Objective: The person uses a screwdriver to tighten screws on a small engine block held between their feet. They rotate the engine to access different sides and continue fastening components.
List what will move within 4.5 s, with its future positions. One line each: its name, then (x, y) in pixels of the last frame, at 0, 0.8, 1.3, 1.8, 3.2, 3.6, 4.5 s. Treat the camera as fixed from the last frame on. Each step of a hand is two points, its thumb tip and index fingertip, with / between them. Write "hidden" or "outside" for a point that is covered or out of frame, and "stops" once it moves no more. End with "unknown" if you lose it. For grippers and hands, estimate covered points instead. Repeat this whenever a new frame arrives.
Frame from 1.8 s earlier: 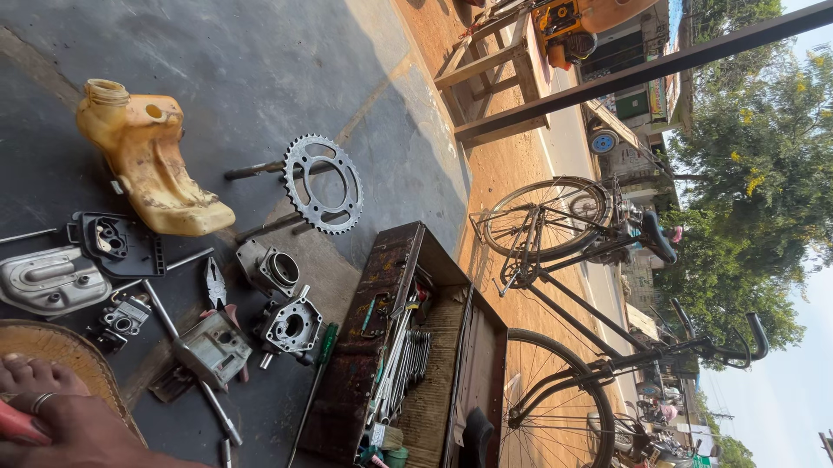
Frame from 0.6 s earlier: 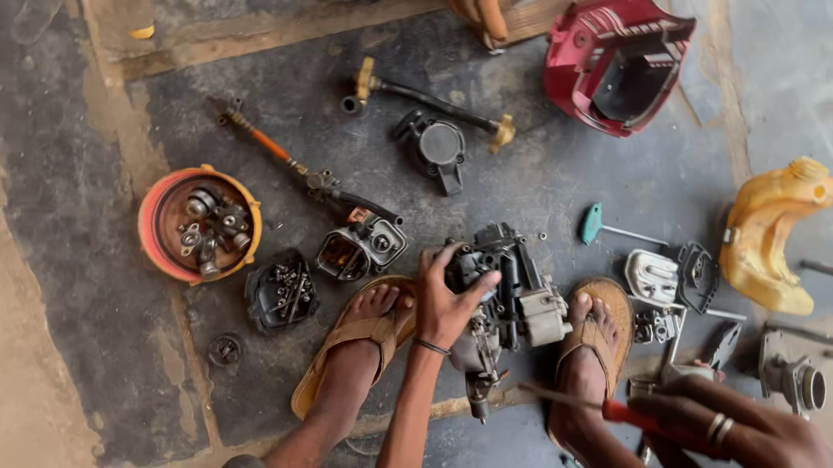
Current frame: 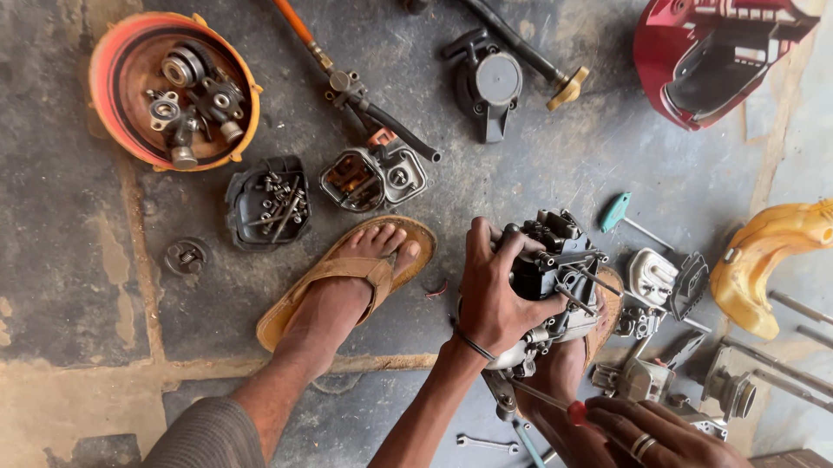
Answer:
small engine block: (547, 296) (535, 286) (528, 284) (530, 275) (540, 274) (541, 273) (547, 267)
red-handled screwdriver: (577, 412) (559, 423) (548, 411) (540, 408) (529, 402) (525, 391) (549, 420)
left hand: (559, 298)/(531, 256) (563, 295)/(537, 249) (564, 297)/(534, 253) (559, 296)/(533, 251) (565, 295)/(535, 241) (563, 293)/(538, 246) (569, 285)/(545, 244)
right hand: (610, 448)/(593, 406) (588, 464)/(557, 414) (559, 445)/(558, 432) (549, 435)/(533, 402) (529, 421)/(518, 381) (541, 432)/(533, 392) (570, 449)/(541, 413)

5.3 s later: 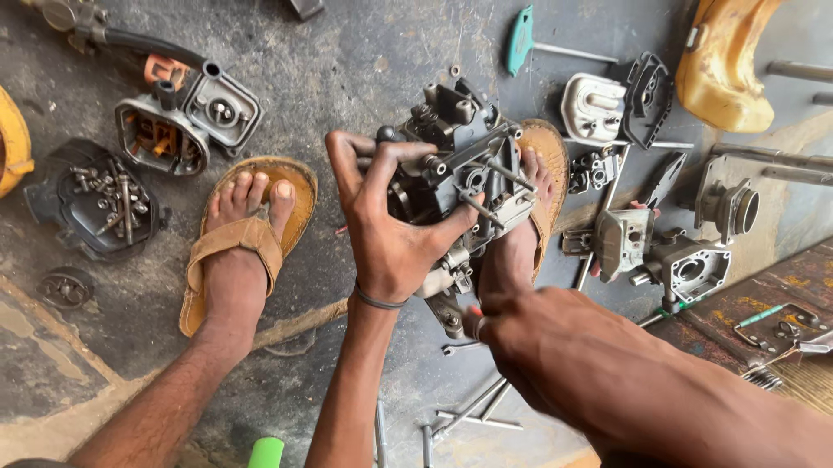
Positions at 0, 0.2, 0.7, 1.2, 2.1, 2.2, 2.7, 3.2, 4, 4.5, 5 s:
small engine block: (456, 195) (457, 186) (454, 187) (463, 189) (463, 177) (459, 181) (440, 190) (432, 190) (436, 187) stops
red-handled screwdriver: (475, 316) (485, 333) (474, 307) (478, 315) (462, 307) (461, 306) (453, 303) (435, 294) (431, 291) (438, 281) (454, 311)
left hand: (478, 199)/(428, 151) (486, 200)/(432, 150) (478, 198)/(429, 151) (484, 192)/(429, 151) (470, 181)/(411, 142) (468, 180)/(410, 141) (450, 172)/(396, 137) (446, 174)/(391, 134) (439, 170)/(389, 124) (437, 167)/(387, 125) (444, 165)/(387, 123)
right hand: (512, 378)/(515, 367) (559, 385)/(580, 390) (522, 369)/(534, 377) (508, 358)/(530, 352) (518, 366)/(518, 365) (484, 357)/(475, 351) (482, 357)/(518, 367) (461, 340)/(465, 335) (467, 324)/(459, 313) (464, 324)/(451, 307) (512, 374)/(480, 322)

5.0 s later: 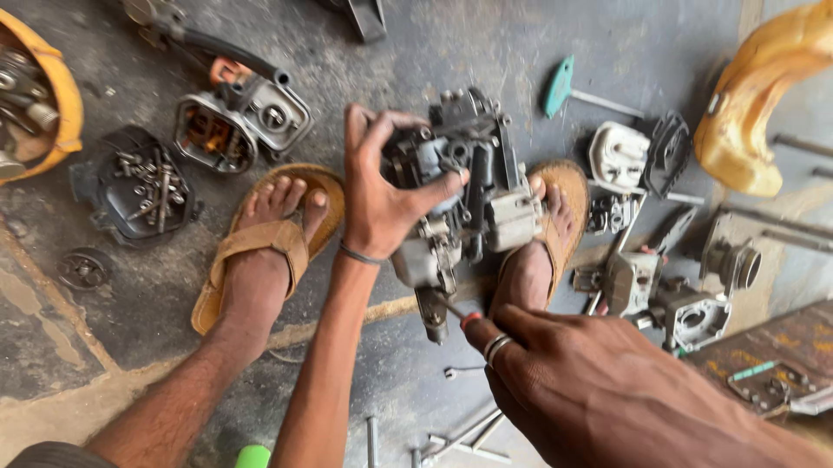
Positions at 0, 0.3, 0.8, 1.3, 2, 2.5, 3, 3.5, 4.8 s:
small engine block: (462, 195) (461, 198) (456, 196) (462, 191) (453, 199) (470, 210) (466, 206) (469, 204) (472, 200)
red-handled screwdriver: (470, 319) (460, 308) (447, 299) (455, 294) (478, 306) (490, 330) (473, 316) (479, 315) (510, 329)
right hand: (523, 382)/(493, 332) (496, 355)/(475, 322) (453, 337)/(455, 319) (479, 339)/(476, 325) (513, 351)/(483, 323) (531, 365)/(496, 337) (494, 343)/(471, 314) (506, 350)/(502, 321) (567, 371)/(539, 343)

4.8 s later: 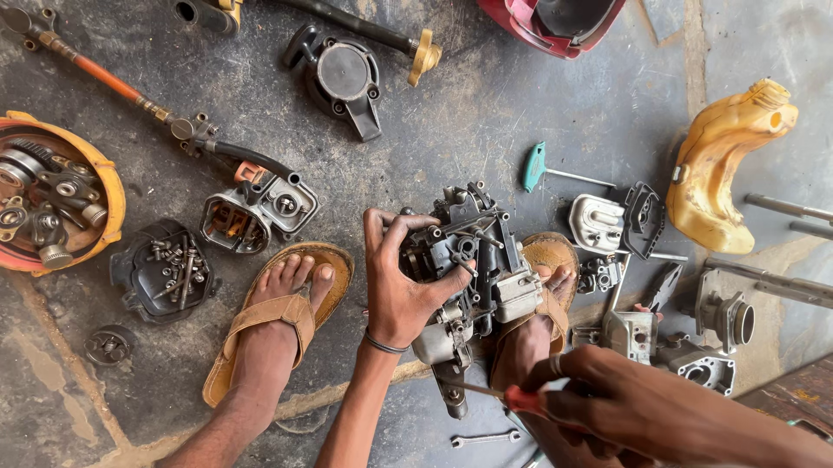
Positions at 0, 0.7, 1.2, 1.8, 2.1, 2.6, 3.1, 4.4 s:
small engine block: (469, 279) (464, 277) (456, 273) (455, 275) (453, 277) (451, 278) (454, 270) (448, 268)
red-handled screwdriver: (514, 398) (485, 378) (518, 386) (513, 390) (514, 394) (489, 385) (496, 377) (611, 353)
left hand: (473, 269)/(432, 232) (471, 264)/(431, 229) (465, 263)/(426, 225) (465, 265)/(426, 228) (465, 267)/(427, 230) (464, 264)/(424, 229) (466, 265)/(425, 230) (455, 251)/(416, 217)
right hand: (572, 437)/(543, 410) (513, 403)/(522, 396) (557, 410)/(555, 401) (552, 410)/(556, 408) (551, 411)/(556, 414) (517, 411)/(532, 413) (525, 392)/(538, 397) (493, 291)/(496, 267)

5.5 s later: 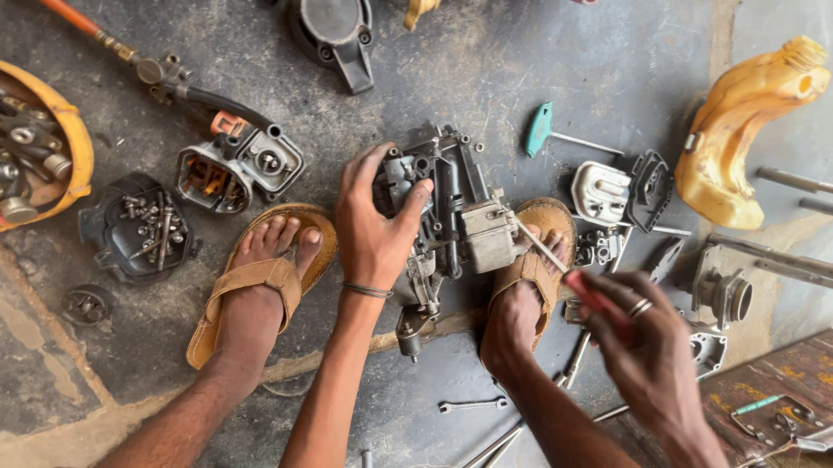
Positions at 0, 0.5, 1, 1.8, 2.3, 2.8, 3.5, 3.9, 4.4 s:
red-handled screwdriver: (574, 279) (606, 284) (589, 287) (579, 302) (527, 316) (514, 306) (509, 308) (528, 319) (525, 318)
right hand: (576, 316)/(580, 280) (620, 328)/(622, 284) (600, 310)/(582, 291) (596, 331)/(588, 301) (558, 351)/(534, 319) (556, 363)/(521, 307) (553, 369)/(521, 316) (565, 369)/(537, 324) (558, 364)/(524, 315)

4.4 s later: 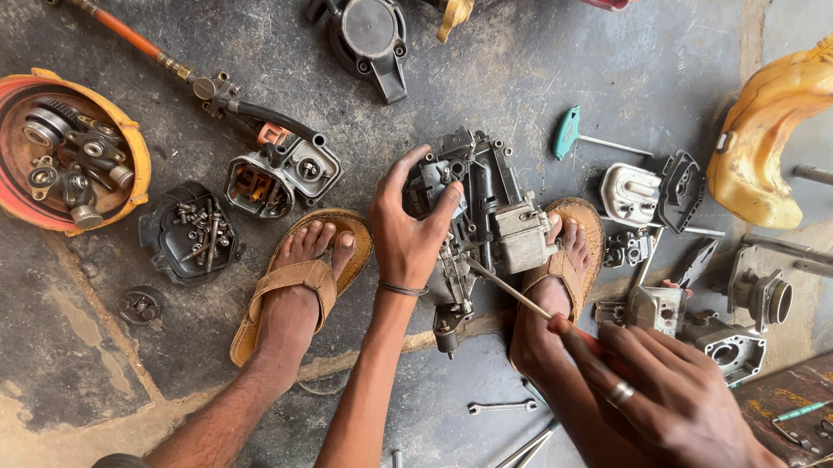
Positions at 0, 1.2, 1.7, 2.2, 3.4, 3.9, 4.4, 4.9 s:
small engine block: (475, 221) (476, 219) (479, 225) (477, 222) (475, 251) (485, 252) (501, 247) (501, 251)
red-handled screwdriver: (558, 324) (633, 297) (616, 202) (604, 206) (566, 251) (630, 321) (633, 301) (694, 267)
left hand: (456, 184)/(426, 149) (441, 178)/(424, 145) (441, 179)/(428, 149) (437, 181)/(424, 149) (450, 230)/(430, 198) (495, 252)/(449, 214) (521, 257)/(471, 215) (522, 256)/(475, 214)
right hand: (592, 370)/(558, 321) (646, 327)/(648, 293) (641, 217)/(626, 219) (626, 216)/(607, 231) (531, 284)/(563, 253) (640, 347)/(638, 315) (684, 334)/(624, 303) (530, 255)/(524, 245)

